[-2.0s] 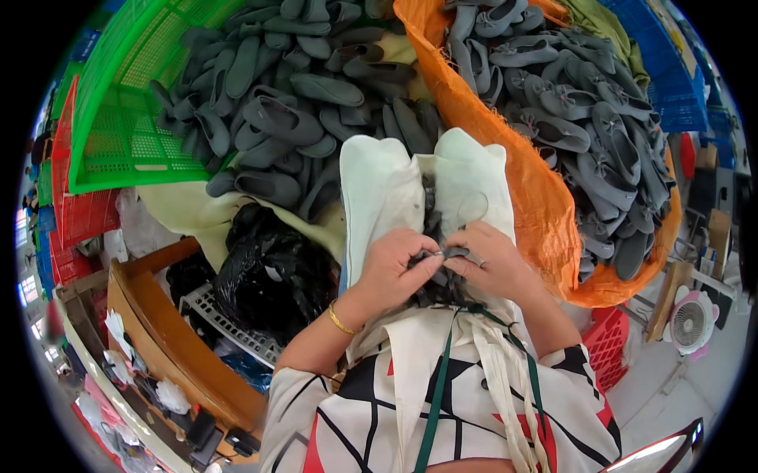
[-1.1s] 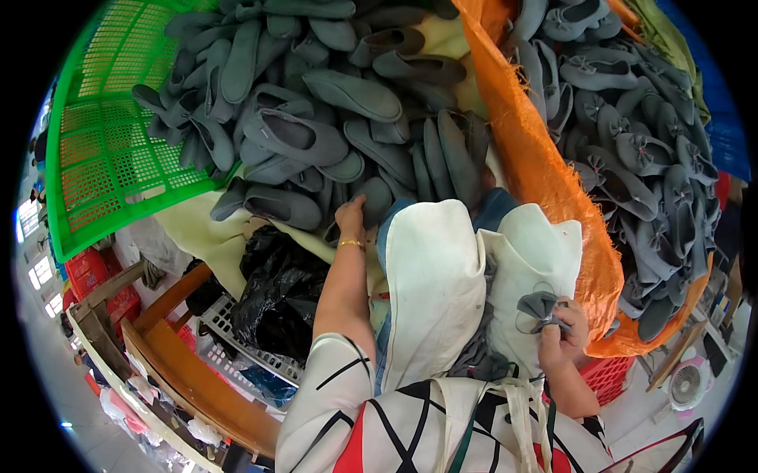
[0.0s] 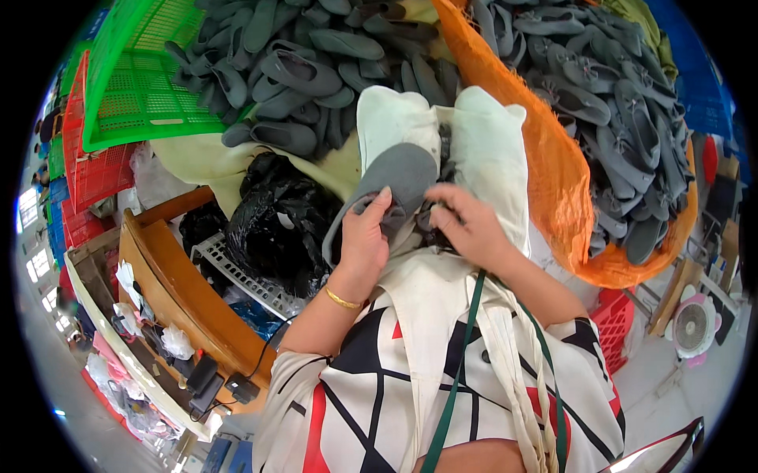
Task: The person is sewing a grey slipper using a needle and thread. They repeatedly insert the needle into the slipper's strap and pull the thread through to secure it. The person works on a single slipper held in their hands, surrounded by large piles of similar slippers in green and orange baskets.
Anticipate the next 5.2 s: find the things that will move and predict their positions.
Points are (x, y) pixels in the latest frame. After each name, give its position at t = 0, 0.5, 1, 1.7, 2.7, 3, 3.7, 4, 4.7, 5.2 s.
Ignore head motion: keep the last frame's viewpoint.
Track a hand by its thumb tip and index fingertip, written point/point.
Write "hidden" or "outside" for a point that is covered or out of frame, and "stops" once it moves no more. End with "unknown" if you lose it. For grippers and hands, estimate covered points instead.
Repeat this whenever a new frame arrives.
grey slipper: (385, 187) (387, 182) (387, 184) (386, 182) (385, 187) (419, 177) (450, 185) (451, 186) (446, 180) (445, 179)
grey fabric bow: (381, 207) (387, 203) (392, 207) (392, 206) (413, 190) (419, 185) (447, 207) (437, 197) stops
sewing needle with thread: hidden (412, 192) (413, 194) (412, 193) (580, 150) (621, 142) (570, 178) (565, 178) (448, 210) (448, 210)
left hand: (385, 192)/(385, 183) (395, 188)/(393, 178) (400, 193)/(399, 186) (395, 187)/(397, 183) (405, 187)/(417, 184) (444, 192)/(412, 198) (441, 218)/(452, 204) (438, 212)/(434, 201) (426, 201)/(436, 203) (426, 201)/(437, 204)
right hand: (435, 212)/(432, 207) (425, 204)/(422, 201) (419, 201)/(419, 201) (418, 201)/(422, 191) (427, 166)/(424, 166) (623, 145)/(618, 144) (565, 184)/(560, 181) (563, 184)/(559, 182) (461, 223)/(456, 215) (461, 222)/(454, 214)

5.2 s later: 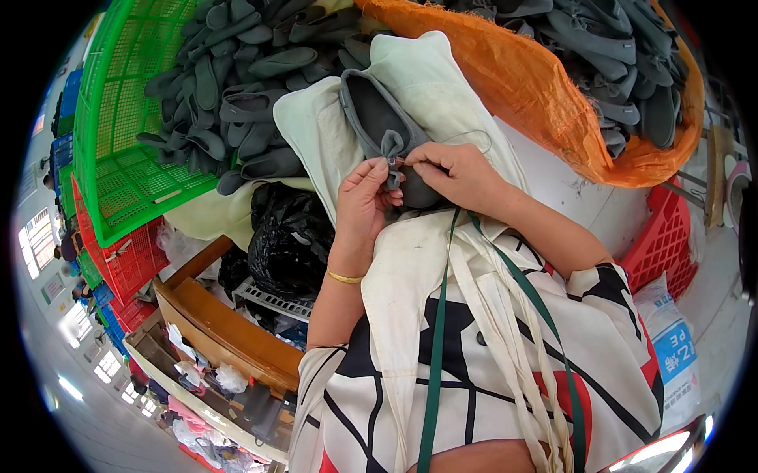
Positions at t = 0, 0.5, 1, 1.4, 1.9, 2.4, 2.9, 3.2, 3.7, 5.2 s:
grey fabric bow: (392, 158) (406, 158) (414, 155) (414, 156) (414, 162) (412, 153) (414, 151) (411, 159) (404, 172) (411, 198)
sewing needle with thread: (403, 161) (414, 167) (421, 165) (421, 168) (419, 164) hidden hidden hidden hidden (401, 170)
left hand: (378, 162)/(394, 161) (402, 169)/(402, 164) (409, 167)/(410, 163) (406, 169)/(409, 164) (407, 169)/(410, 168) (408, 170)/(411, 166) (415, 170)/(416, 166) (410, 168)/(410, 164) (411, 177)/(410, 171) (400, 208)/(401, 198)
right hand: (421, 167)/(412, 162) (426, 170)/(422, 171) (427, 169)/(425, 170) (433, 170)/(425, 170) (421, 168)/(427, 174) (409, 164)/(421, 152) (413, 158)/(412, 147) (414, 148)/(411, 126) (411, 178)/(412, 173) (414, 169)/(413, 166)

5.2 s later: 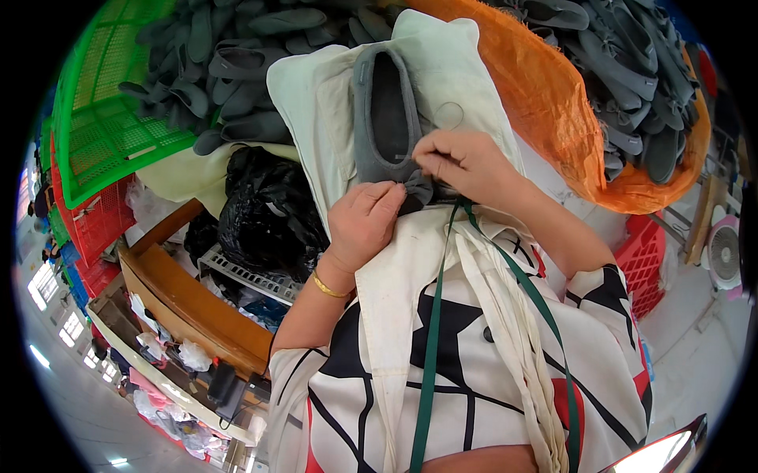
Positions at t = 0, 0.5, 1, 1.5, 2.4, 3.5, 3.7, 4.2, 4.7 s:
grey fabric bow: (413, 189) (413, 189) (411, 189) (407, 190) (399, 190) (394, 188) (393, 187) (388, 188) (387, 188)
sewing needle with thread: (409, 158) (411, 175) (409, 177) (399, 176) (368, 135) (394, 158) (399, 162) (396, 183) (392, 184)
left hand: (398, 198)/(403, 188) (398, 198)/(404, 187) (400, 198)/(403, 187) (400, 198)/(404, 187) (383, 190)/(387, 182) (387, 194)/(385, 183) (386, 193)/(381, 183) stops
right hand: (424, 160)/(422, 156) (432, 178)/(423, 170) (425, 178)/(420, 173) (405, 172)/(408, 164) (354, 149)/(360, 153) (489, 46)/(480, 52) (411, 166)/(409, 159) (415, 186)/(411, 182) (412, 195)/(415, 189)

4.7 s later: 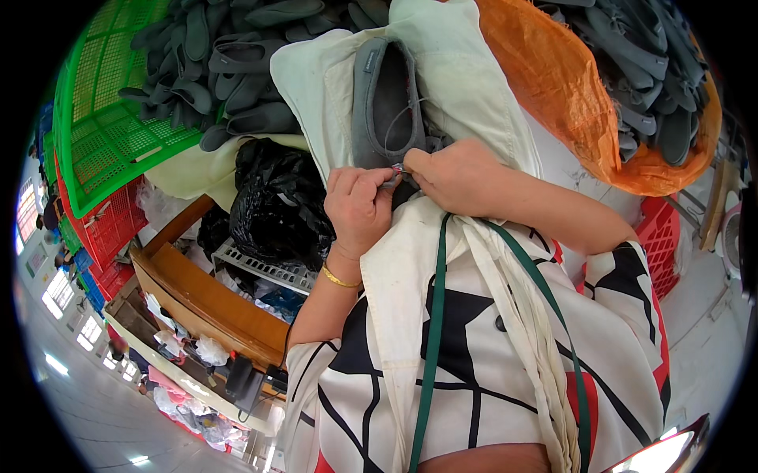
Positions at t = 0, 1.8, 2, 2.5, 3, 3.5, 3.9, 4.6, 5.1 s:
grey slipper: (387, 112) (385, 91) (379, 120) (383, 107) (378, 109) (377, 125) (387, 117) (346, 154) (355, 140)
grey fabric bow: (397, 174) (396, 183) (407, 174) (404, 178) (402, 176) (402, 173) (404, 170) (315, 121) (328, 104)
sewing needle with thread: (403, 169) hidden hidden (377, 135) (381, 95) (354, 75) (367, 78) (324, 139) (327, 133)
left hand: (394, 178)/(389, 174) (395, 185)/(395, 176) (395, 183)/(394, 174) (395, 185)/(396, 174) (395, 186)/(390, 175) (393, 181)/(390, 171) (398, 191)/(365, 186) (278, 112)/(272, 98) (303, 94)/(304, 116)
right hand: (423, 180)/(427, 174) (354, 142)/(365, 142) (372, 85)/(375, 106) (421, 156)/(401, 151) (388, 128)/(388, 126) (355, 77)/(378, 105) (382, 63)/(397, 91) (326, 87)/(337, 121) (340, 107)/(349, 132)

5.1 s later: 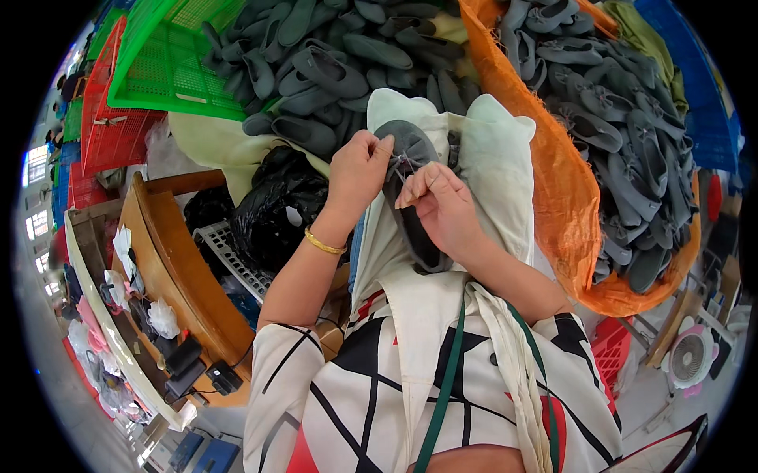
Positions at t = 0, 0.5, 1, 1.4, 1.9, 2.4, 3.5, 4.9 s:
grey fabric bow: (404, 156) (406, 156) (416, 142) (395, 157) (396, 158) (393, 162) (393, 161) hidden
sewing needle with thread: (412, 181) (432, 194) (420, 179) (413, 171) (408, 168) (404, 169) (401, 164) hidden
left hand: (392, 138)/(378, 154) (395, 136)/(379, 142) (429, 157)/(394, 151) (399, 155)/(389, 161) (398, 154)/(392, 162) (395, 154)/(394, 164) (393, 151)/(395, 160) (396, 160)/(396, 146)
right hand: (433, 168)/(427, 189) (456, 193)/(448, 207) (407, 279)/(402, 270) (426, 186)/(425, 184) (424, 180)/(421, 175) (415, 180)/(420, 173) (416, 169)/(420, 165) (469, 141)/(465, 128)

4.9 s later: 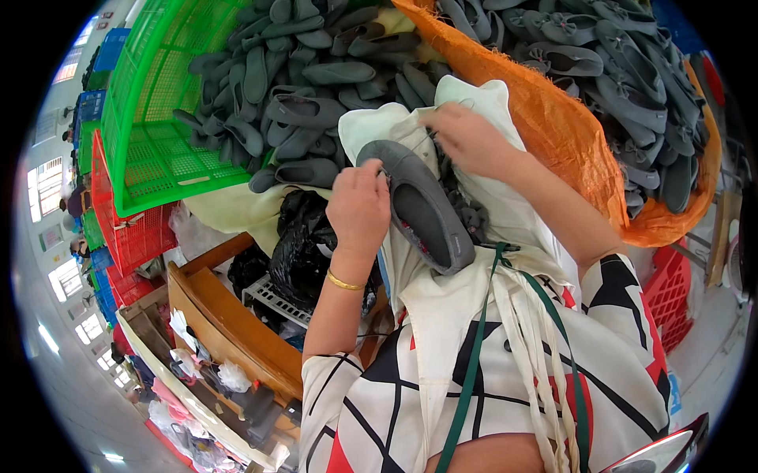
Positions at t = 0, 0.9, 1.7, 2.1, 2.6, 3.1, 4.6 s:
grey slipper: (420, 206) (415, 203) (438, 257) (445, 247) (438, 251) (443, 246) (446, 246)
sewing needle with thread: hidden (399, 131) (470, 224) (535, 211) (450, 214) (506, 181) (484, 228)
left hand: (381, 178)/(375, 166) (387, 173)/(380, 151) (454, 212)/(444, 212) (448, 226)/(440, 227) (443, 220)/(438, 220) (435, 213)/(436, 218) (452, 210)/(452, 216)
right hand: (441, 131)/(432, 121) (404, 107)/(406, 138) (479, 229)/(482, 225) (529, 222)/(526, 218) (467, 213)/(463, 209) (509, 173)/(507, 176) (495, 236)/(494, 234)

